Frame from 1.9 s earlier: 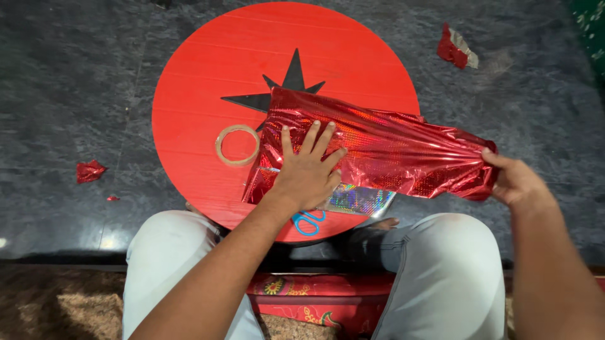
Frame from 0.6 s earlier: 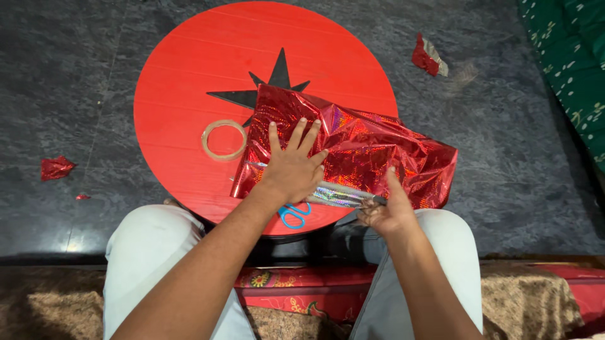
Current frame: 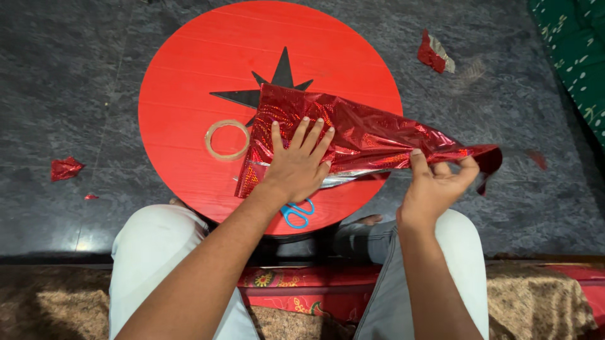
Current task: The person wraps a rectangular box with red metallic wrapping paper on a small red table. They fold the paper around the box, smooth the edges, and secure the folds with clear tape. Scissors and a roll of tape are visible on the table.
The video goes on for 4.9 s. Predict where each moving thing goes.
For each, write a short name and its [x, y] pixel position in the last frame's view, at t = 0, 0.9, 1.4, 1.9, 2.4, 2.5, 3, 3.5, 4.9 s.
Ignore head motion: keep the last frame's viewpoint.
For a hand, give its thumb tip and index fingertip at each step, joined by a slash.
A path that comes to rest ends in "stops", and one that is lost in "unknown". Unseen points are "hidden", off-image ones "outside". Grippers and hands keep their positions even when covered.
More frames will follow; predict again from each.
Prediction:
box in red metallic wrapping paper: [344, 140] [365, 146] [358, 143] [351, 142] [338, 147] [334, 147] stops
left hand: [327, 164]/[329, 128] [289, 135]/[291, 111] [296, 157]/[295, 128] [298, 161]/[294, 130] [295, 141]/[293, 119] [286, 126]/[281, 112] [273, 122]/[258, 114] [269, 127]/[256, 117] [269, 134]/[259, 116]
right hand: [418, 151]/[456, 146] [432, 167]/[446, 162] [433, 168]/[448, 158] [460, 156]/[450, 148] [447, 159]/[407, 191] [444, 161]/[420, 187] [319, 187]/[312, 181] [335, 171]/[337, 165] [388, 159]/[406, 155]

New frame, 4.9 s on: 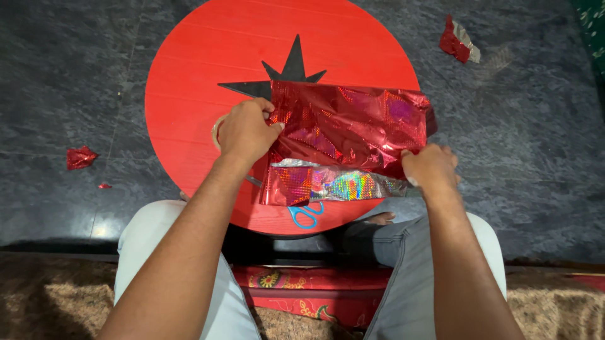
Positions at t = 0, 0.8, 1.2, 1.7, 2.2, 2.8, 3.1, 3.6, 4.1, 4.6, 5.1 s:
box in red metallic wrapping paper: [344, 140] [341, 141] [344, 143] [344, 143] [345, 142] [346, 143] [348, 143] [352, 143] stops
left hand: [279, 129]/[269, 110] [279, 131]/[288, 117] [286, 143]/[293, 121] [283, 156]/[294, 121] [280, 158]/[293, 119] [259, 187]/[280, 170] [271, 191]/[290, 178] [268, 181]/[276, 175] [276, 165]/[281, 155] [282, 169]/[282, 152] [281, 198]/[304, 166]
right hand: [404, 155]/[423, 151] [363, 174]/[361, 141] [378, 173]/[366, 138] [381, 174]/[368, 140] [373, 176]/[369, 137] [374, 176]/[373, 136] [373, 173]/[371, 134] [389, 163]/[381, 133] [315, 209]/[321, 153] [336, 176]/[331, 165] [345, 176]/[331, 167]

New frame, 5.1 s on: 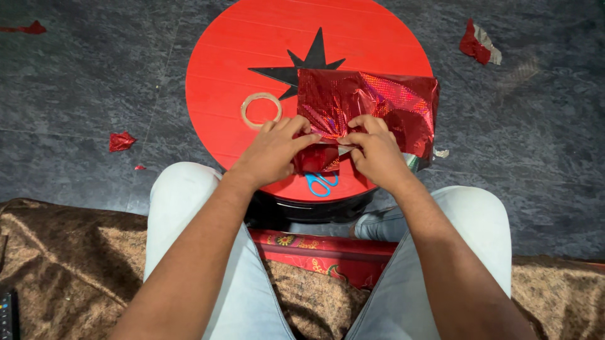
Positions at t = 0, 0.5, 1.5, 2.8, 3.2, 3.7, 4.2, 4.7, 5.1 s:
box in red metallic wrapping paper: [365, 117] [366, 117] [365, 118] [364, 114] [363, 115] [362, 111] [361, 108] stops
left hand: [297, 168]/[318, 138] [294, 158]/[306, 149] [309, 151]/[304, 140] [304, 146]/[301, 134] [318, 163]/[311, 132] [304, 124]/[301, 118] [295, 120]/[295, 116] [294, 112]/[289, 119] [288, 115]/[282, 110]
right hand: [355, 151]/[343, 143] [332, 179]/[337, 130] [320, 149]/[321, 143] [336, 142]/[336, 137] [336, 135]/[339, 129] [346, 156]/[357, 120] [371, 132]/[375, 126] [368, 122]/[373, 123] [362, 124]/[366, 124]

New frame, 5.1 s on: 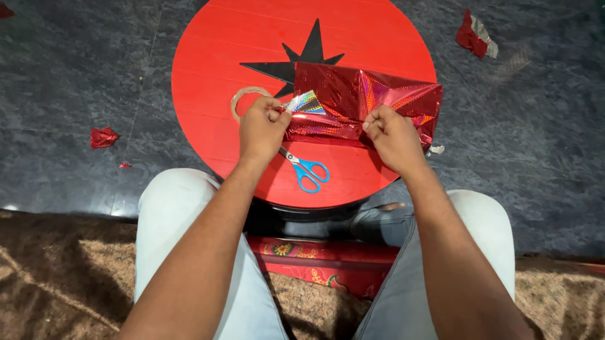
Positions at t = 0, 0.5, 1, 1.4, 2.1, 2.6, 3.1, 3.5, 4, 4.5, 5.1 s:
left hand: [287, 114]/[280, 107] [285, 113]/[273, 111] [286, 111]/[278, 110] [285, 116]/[282, 115] [326, 121]/[330, 113] [329, 133]/[329, 126] [329, 132]/[324, 109] [329, 132]/[321, 98] [321, 119]/[314, 85] [290, 110]/[286, 69] [281, 97]/[279, 99]
right hand: [366, 125]/[370, 124] [361, 127]/[366, 126] [361, 127]/[364, 126] stops

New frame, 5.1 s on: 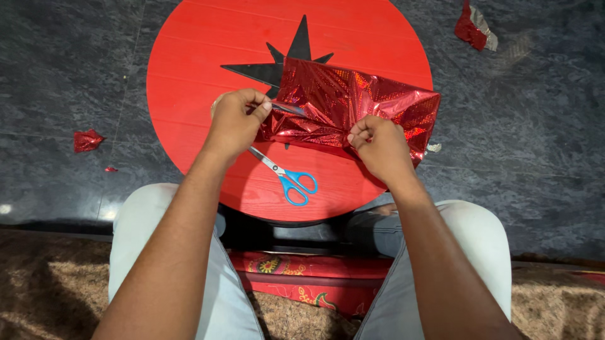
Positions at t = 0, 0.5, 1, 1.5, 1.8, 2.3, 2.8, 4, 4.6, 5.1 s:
left hand: [269, 104]/[267, 105] [286, 132]/[270, 118] [277, 114]/[275, 98] [275, 115]/[255, 130] [273, 117]/[247, 139] [273, 105]/[259, 122] [273, 105]/[259, 120] [278, 107]/[268, 116] [285, 120]/[275, 122] [282, 122]/[271, 121]

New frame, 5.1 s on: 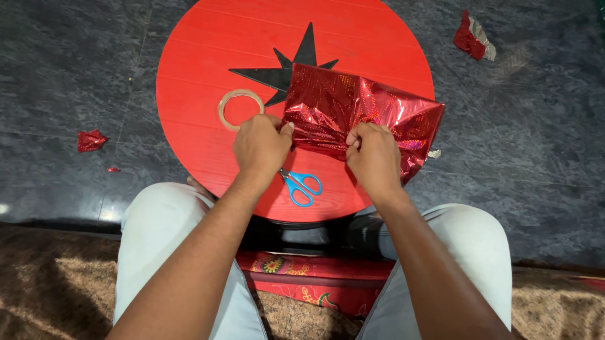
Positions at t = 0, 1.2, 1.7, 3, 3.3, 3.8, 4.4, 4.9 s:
box in red metallic wrapping paper: [361, 119] [357, 122] [353, 127] [347, 132] [344, 136] stops
left hand: [291, 125]/[279, 124] [303, 120]/[279, 120] [334, 144]/[268, 101] [318, 151]/[266, 92] [315, 153]/[270, 85] stops
right hand: [355, 146]/[353, 142] [346, 147]/[350, 135] [352, 155]/[345, 138] [391, 156]/[405, 147] [407, 147]/[429, 128] [441, 146]/[435, 139] [329, 198]/[343, 168] [355, 231]/[360, 204]

